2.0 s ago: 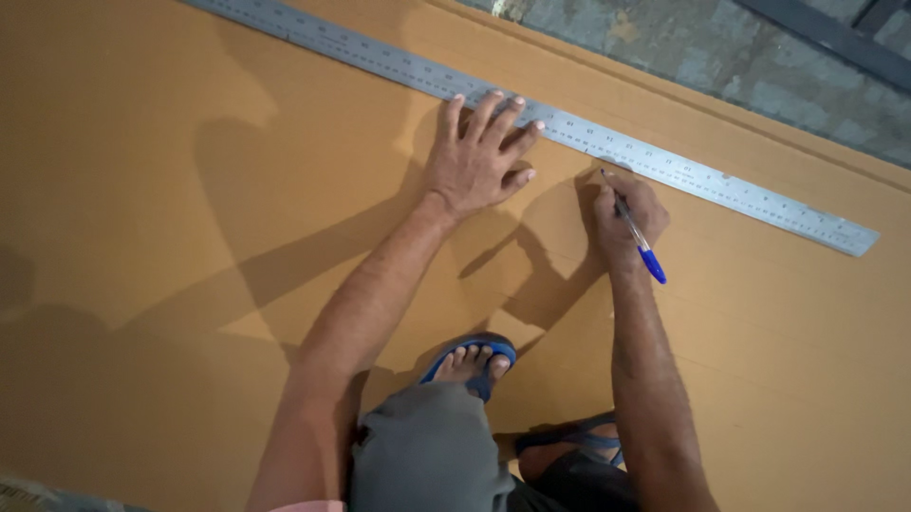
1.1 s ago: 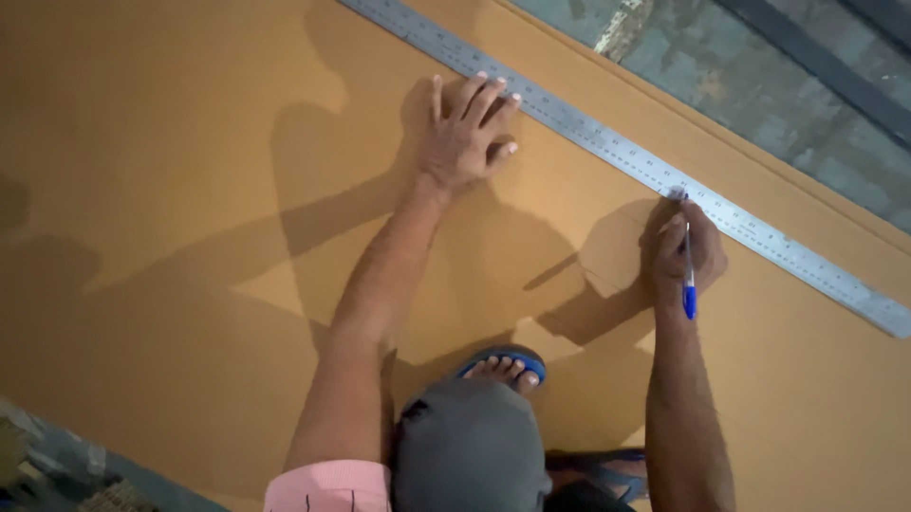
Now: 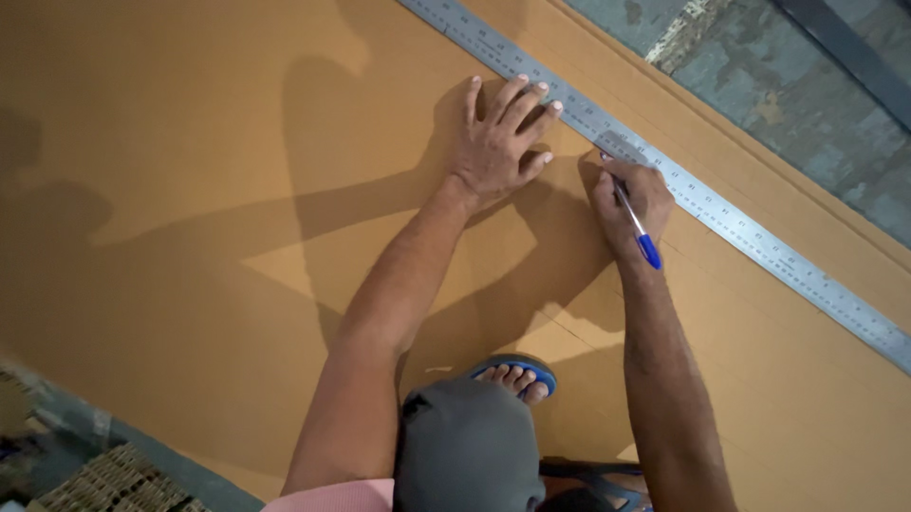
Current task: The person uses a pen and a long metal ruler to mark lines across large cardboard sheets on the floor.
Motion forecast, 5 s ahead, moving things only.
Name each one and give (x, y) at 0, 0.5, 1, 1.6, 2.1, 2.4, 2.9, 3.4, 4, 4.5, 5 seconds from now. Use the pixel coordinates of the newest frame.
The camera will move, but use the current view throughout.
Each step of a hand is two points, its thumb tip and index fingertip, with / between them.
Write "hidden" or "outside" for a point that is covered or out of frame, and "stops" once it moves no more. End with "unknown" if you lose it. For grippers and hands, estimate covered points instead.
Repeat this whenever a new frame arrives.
long metal ruler: (527, 73) (527, 73) (527, 73) (544, 90) (550, 115) (545, 120) (559, 141) (543, 97) (543, 97) (543, 97) (519, 91)
blue-capped ballpoint pen: (632, 215) (633, 215) (635, 216) (649, 250) (769, 391) (740, 390) (609, 274) (609, 244) (573, 170) (574, 173) (683, 276)
left hand: (547, 158)/(554, 107) (551, 159)/(558, 110) (548, 160)/(555, 110) (554, 171)/(559, 121) (545, 197)/(550, 149) (552, 208)/(559, 161) (563, 200)/(565, 152) (509, 130)/(509, 79) (523, 140)/(524, 88) (526, 137)/(527, 84) (501, 125)/(497, 83)
right hand: (603, 174)/(610, 168) (604, 174)/(612, 167) (603, 176)/(608, 167) (644, 196)/(653, 182) (794, 363)/(821, 357) (780, 353)/(780, 338) (601, 235)/(620, 205) (594, 194)/(606, 169) (545, 146)/(547, 135) (546, 146)/(548, 135) (673, 240)/(674, 223)

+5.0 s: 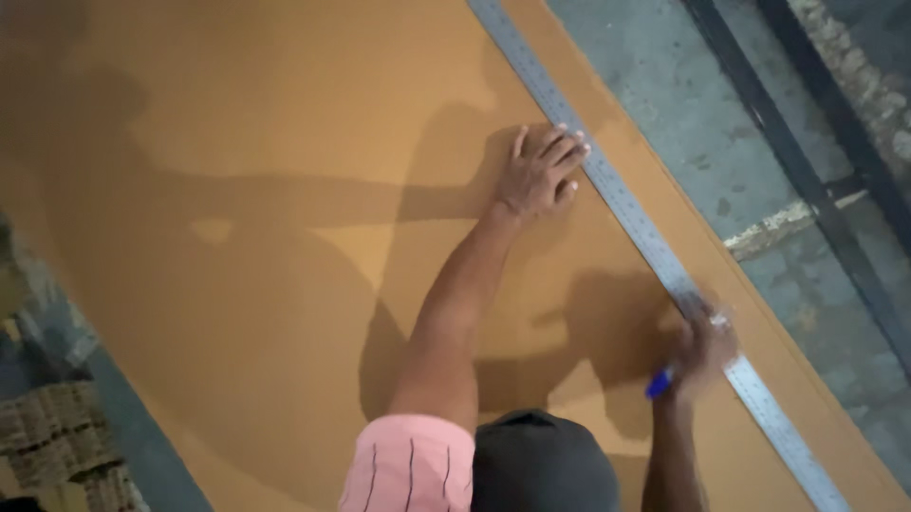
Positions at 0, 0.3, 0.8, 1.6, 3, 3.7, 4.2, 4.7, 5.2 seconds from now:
long metal ruler: (591, 161) (503, 111) (550, 244) (624, 369) (608, 315) (608, 325) (598, 303) (620, 314) (612, 316)
blue-capped ballpoint pen: (683, 358) (690, 454) (659, 467) outside outside outside outside outside outside
left hand: (569, 182)/(580, 148) (532, 114)/(503, 68) (590, 275)/(586, 222) (638, 403)/(644, 354) (619, 354)/(640, 338) (655, 438)/(682, 399) (651, 427)/(677, 396) (655, 427)/(688, 404) (652, 428)/(684, 401)
right hand: (683, 326)/(689, 311) (672, 419)/(700, 407) (656, 432)/(689, 415) outside outside outside (744, 511)/outside outside outside

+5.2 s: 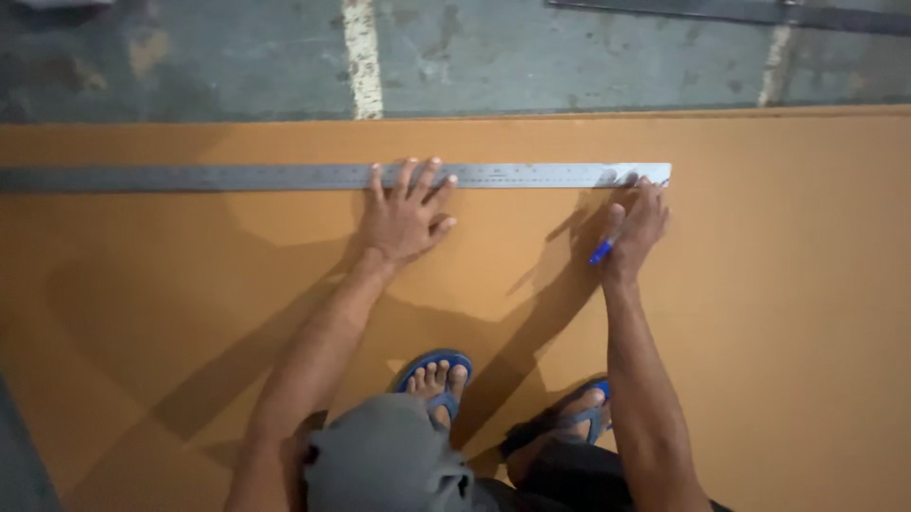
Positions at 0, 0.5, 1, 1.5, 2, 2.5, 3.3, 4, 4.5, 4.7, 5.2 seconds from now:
long metal ruler: (306, 176) (306, 176) (306, 176) (306, 176) (306, 176) (306, 176) (306, 176) (306, 176) (224, 194) (149, 179) (162, 183)
blue-capped ballpoint pen: (621, 232) (586, 243) (587, 241) (595, 244) (519, 249) (491, 240) (496, 236) (511, 234) (556, 277) (506, 261) (467, 257)
left hand: (453, 220)/(450, 178) (453, 221)/(452, 180) (455, 223)/(455, 180) (458, 222)/(455, 180) (440, 215)/(439, 169) (438, 216)/(437, 173) (443, 217)/(439, 173) (447, 217)/(448, 181) (333, 225)/(331, 197) (287, 211)/(274, 181) (291, 200)/(263, 178)
right hand: (609, 204)/(639, 179) (567, 206)/(570, 201) (568, 208)/(569, 203) (571, 210)/(571, 207) (492, 217)/(494, 211) (461, 210)/(463, 204) (463, 207)/(465, 202) (472, 210)/(476, 203) (535, 239)/(554, 215) (486, 239)/(498, 207) (451, 230)/(456, 196)

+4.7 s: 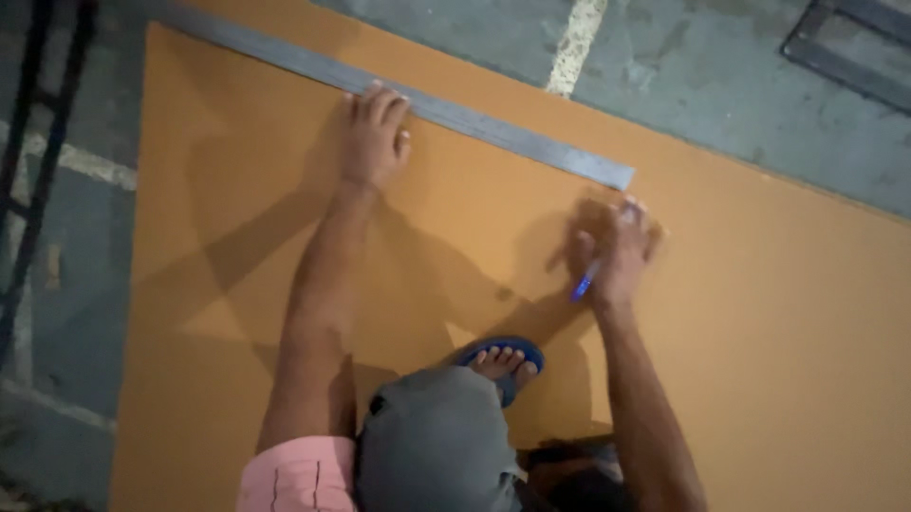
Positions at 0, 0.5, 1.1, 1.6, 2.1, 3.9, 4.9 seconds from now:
long metal ruler: (306, 63) (324, 72) (362, 69) (388, 99) (391, 121) (431, 121) (399, 97)
blue-capped ballpoint pen: (599, 260) (565, 243) (596, 248) (600, 268) (583, 273) (654, 270) (668, 270)
left hand: (408, 140)/(409, 107) (415, 130)/(401, 100) (470, 161)/(448, 116) (483, 187)/(467, 142) (482, 198)/(466, 152) (419, 157)/(389, 103) (390, 124)/(346, 85)
right hand: (587, 233)/(612, 207) (558, 214)/(578, 183) (595, 215)/(614, 191) (602, 238)/(626, 216) (593, 237)/(617, 219) (656, 243)/(674, 226) (665, 240)/(684, 227)

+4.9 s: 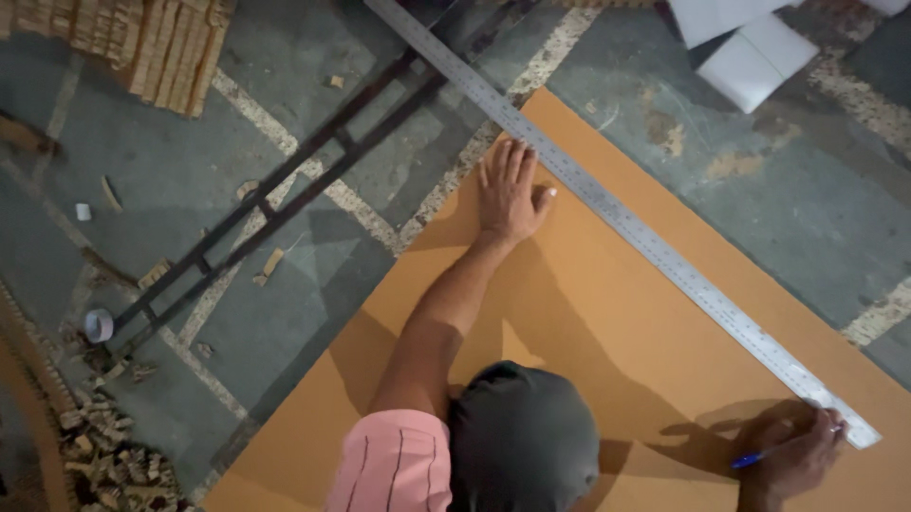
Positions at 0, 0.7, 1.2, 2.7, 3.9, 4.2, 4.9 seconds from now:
long metal ruler: (569, 174) (561, 175) (569, 178) (553, 158) stops
blue-capped ballpoint pen: (783, 445) (758, 405) (777, 417) (759, 396) (761, 400) (761, 396) (677, 310)
left hand: (549, 192)/(527, 149) (612, 287)/(640, 245) (620, 292)/(651, 248) (627, 291)/(657, 249) (631, 288)/(660, 247) (625, 287)/(654, 245) (617, 279)/(655, 235)
right hand: (790, 411)/(818, 407) (772, 386)/(805, 372) (787, 389)/(822, 378) (758, 354)/(767, 353) (759, 356)/(764, 355) (759, 351)/(765, 348) (662, 271)/(668, 265)

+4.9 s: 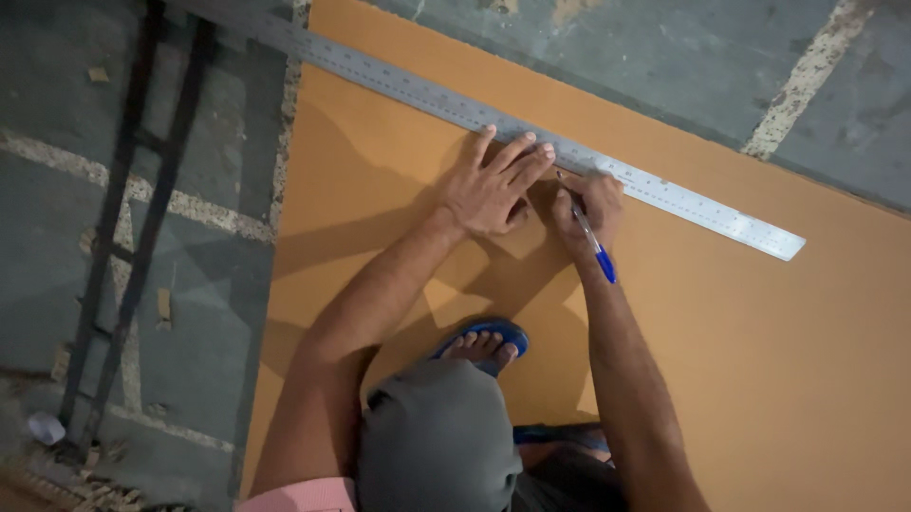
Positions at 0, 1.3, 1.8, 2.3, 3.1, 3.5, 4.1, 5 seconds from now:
blue-capped ballpoint pen: (587, 229) (587, 224) (588, 225) (590, 226) (591, 227) (600, 245) (583, 256) (486, 191)
left hand: (522, 208)/(546, 153) (523, 210)/(549, 153) (524, 209)/(551, 153) (526, 210)/(552, 155) (529, 212)/(554, 156) (532, 226)/(559, 168) (464, 185)/(449, 132) (429, 161)/(418, 118)
right hand: (563, 190)/(566, 184) (562, 186)/(565, 182) (564, 185)/(566, 183) (566, 187)/(567, 184) (568, 189)/(570, 186) (573, 195)/(574, 193) (575, 216)/(576, 203) (453, 159)/(453, 153)

